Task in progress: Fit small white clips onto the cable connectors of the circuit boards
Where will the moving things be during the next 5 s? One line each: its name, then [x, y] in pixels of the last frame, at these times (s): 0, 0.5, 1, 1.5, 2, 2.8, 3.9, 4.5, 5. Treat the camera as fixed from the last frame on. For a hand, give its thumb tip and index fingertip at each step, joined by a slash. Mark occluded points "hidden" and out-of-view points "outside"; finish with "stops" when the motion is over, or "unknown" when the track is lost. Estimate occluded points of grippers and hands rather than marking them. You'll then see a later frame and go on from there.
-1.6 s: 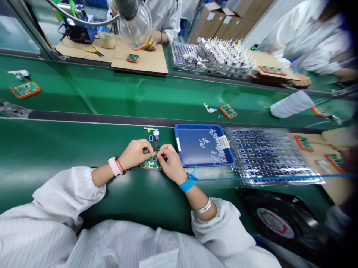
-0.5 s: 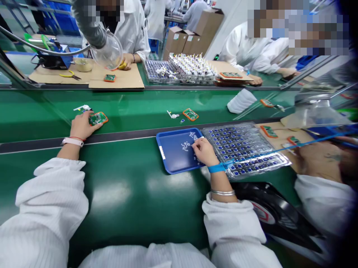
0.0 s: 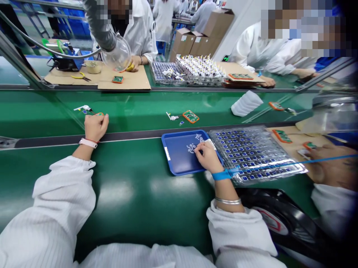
green circuit board in orange case: [100, 115] [86, 119] stops
green circuit board in orange case: [191, 117] [191, 117] [191, 117] [144, 115] [130, 151] [138, 180] [143, 177] [141, 178] [141, 179]
left hand: [107, 117]/[103, 126] [144, 119]/[140, 123] [161, 119]/[160, 121] [148, 126]/[138, 114] [139, 159]/[138, 140] [145, 171]/[145, 173] [146, 173]/[144, 171] [147, 171]/[148, 173] [145, 170]/[147, 173]
right hand: [195, 149]/[195, 152] [195, 149]/[195, 152] [195, 149]/[194, 152] [194, 149]/[194, 152] [165, 159]/[163, 162] [148, 171]/[148, 175] [198, 148]/[198, 151] [151, 171]/[150, 175] [151, 171]/[150, 175]

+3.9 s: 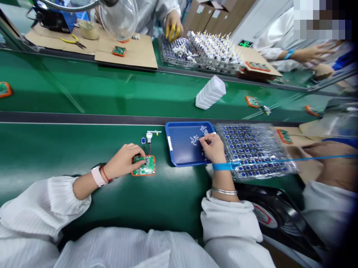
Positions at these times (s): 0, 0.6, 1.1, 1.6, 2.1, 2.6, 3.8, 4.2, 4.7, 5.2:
green circuit board in orange case: [144, 166] [142, 168] [141, 168] [146, 167] [118, 76] [23, 83] stops
left hand: [146, 161]/[144, 159] [147, 160]/[148, 161] [145, 158]/[146, 161] [144, 178]/[149, 156] [121, 92]/[109, 76] [87, 82]/[82, 91] [116, 106]/[108, 110] [140, 123]/[133, 124] [142, 125]/[136, 127] [164, 111]/[161, 113]
right hand: [201, 139]/[201, 142] [152, 159]/[150, 163] [151, 159]/[150, 163] [196, 140]/[196, 143] stops

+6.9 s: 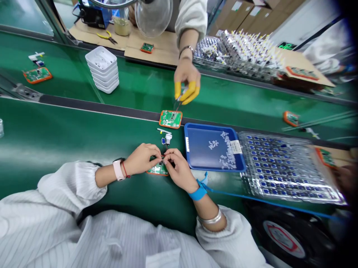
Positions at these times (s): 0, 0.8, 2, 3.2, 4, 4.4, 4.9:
green circuit board in orange case: [158, 167] [164, 164] [159, 166] [155, 75] [51, 70] stops
green circuit board in orange case: [171, 119] [171, 119] [171, 119] [171, 119] [164, 138] [161, 163] [158, 165]
left hand: [161, 159]/[161, 162] [161, 159]/[161, 157] [161, 159]/[163, 162] [150, 91]/[144, 74] [163, 148]/[164, 132] [163, 160]/[164, 157] [160, 158]/[160, 160]
right hand: [165, 159]/[164, 164] [218, 148]/[217, 151] [167, 160]/[166, 163] [216, 145]/[218, 148] [193, 150]/[191, 153] [167, 156]/[166, 159] [165, 159]/[165, 162]

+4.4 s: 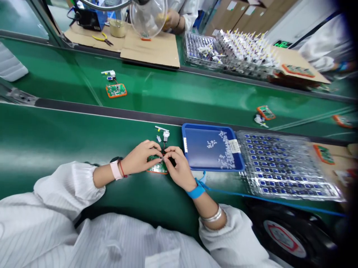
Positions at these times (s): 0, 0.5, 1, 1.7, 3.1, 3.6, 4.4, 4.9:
green circuit board in orange case: [158, 165] [155, 167] [157, 165] [158, 164] [157, 168] [156, 165] [145, 78] [125, 83]
left hand: [161, 161]/[162, 159] [158, 159]/[158, 162] [159, 160]/[158, 158] [158, 177]/[162, 157] [160, 159]/[161, 162] [160, 163]/[160, 157] [142, 92]/[131, 73] [185, 107]/[178, 99]
right hand: [165, 158]/[164, 161] [163, 160]/[163, 163] [169, 157]/[167, 161] [218, 143]/[218, 146] [164, 160]/[163, 164] [169, 157]/[167, 161] [214, 144]/[214, 148] [215, 146]/[213, 149]

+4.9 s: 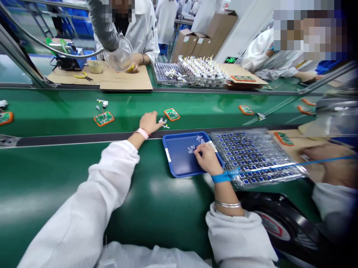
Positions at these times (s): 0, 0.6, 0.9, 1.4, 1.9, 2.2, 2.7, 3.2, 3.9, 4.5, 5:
green circuit board in orange case: [172, 114] [136, 117] [128, 120] [136, 176] [138, 184] [138, 184] [143, 180] [143, 177] [140, 179] [142, 179] [115, 114]
left hand: [162, 122]/[155, 116] [134, 115]/[132, 111] [135, 126]/[129, 115] [144, 183]/[144, 166] [148, 175]/[149, 178] [147, 174]/[148, 178] [151, 193]/[150, 172] [153, 189]/[151, 169] [149, 171]/[150, 173] [150, 188]/[151, 166] [120, 109]/[117, 108]
right hand: [195, 151]/[195, 154] [196, 151]/[195, 154] [195, 151]/[195, 154] [157, 170]/[156, 173] [151, 175]/[151, 179] [153, 174]/[152, 179] [193, 150]/[193, 155] [195, 152]/[195, 155] [153, 172]/[152, 175] [167, 161]/[165, 164] [191, 153]/[192, 156]

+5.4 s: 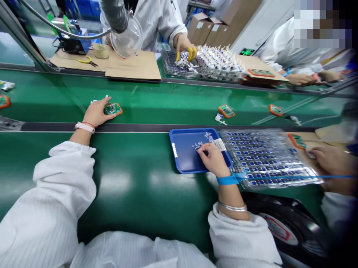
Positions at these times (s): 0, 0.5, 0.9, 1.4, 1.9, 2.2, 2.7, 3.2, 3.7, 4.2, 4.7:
green circuit board in orange case: [112, 109] [55, 102] stops
green circuit board in orange case: [227, 111] [227, 111] [227, 111] [227, 111] [227, 111] [227, 111] [227, 111] [227, 111] [168, 102] [148, 144] [143, 173]
left hand: [117, 117]/[111, 101] [106, 105]/[99, 112] [108, 106]/[100, 112] [113, 108]/[105, 114] [118, 111]/[110, 117] [122, 117]/[116, 119] [158, 118]/[153, 116] [168, 115]/[169, 112] [150, 116]/[142, 106] [145, 150]/[144, 134] [144, 183]/[148, 167]
right hand: [199, 151]/[199, 153] [199, 151]/[198, 153] [199, 150]/[199, 153] [199, 150]/[198, 152] [198, 150]/[199, 152] [199, 150]/[198, 152] [198, 149]/[196, 151] [199, 148]/[195, 150] [199, 149]/[196, 151] [191, 151]/[189, 153] [157, 168]/[157, 171]

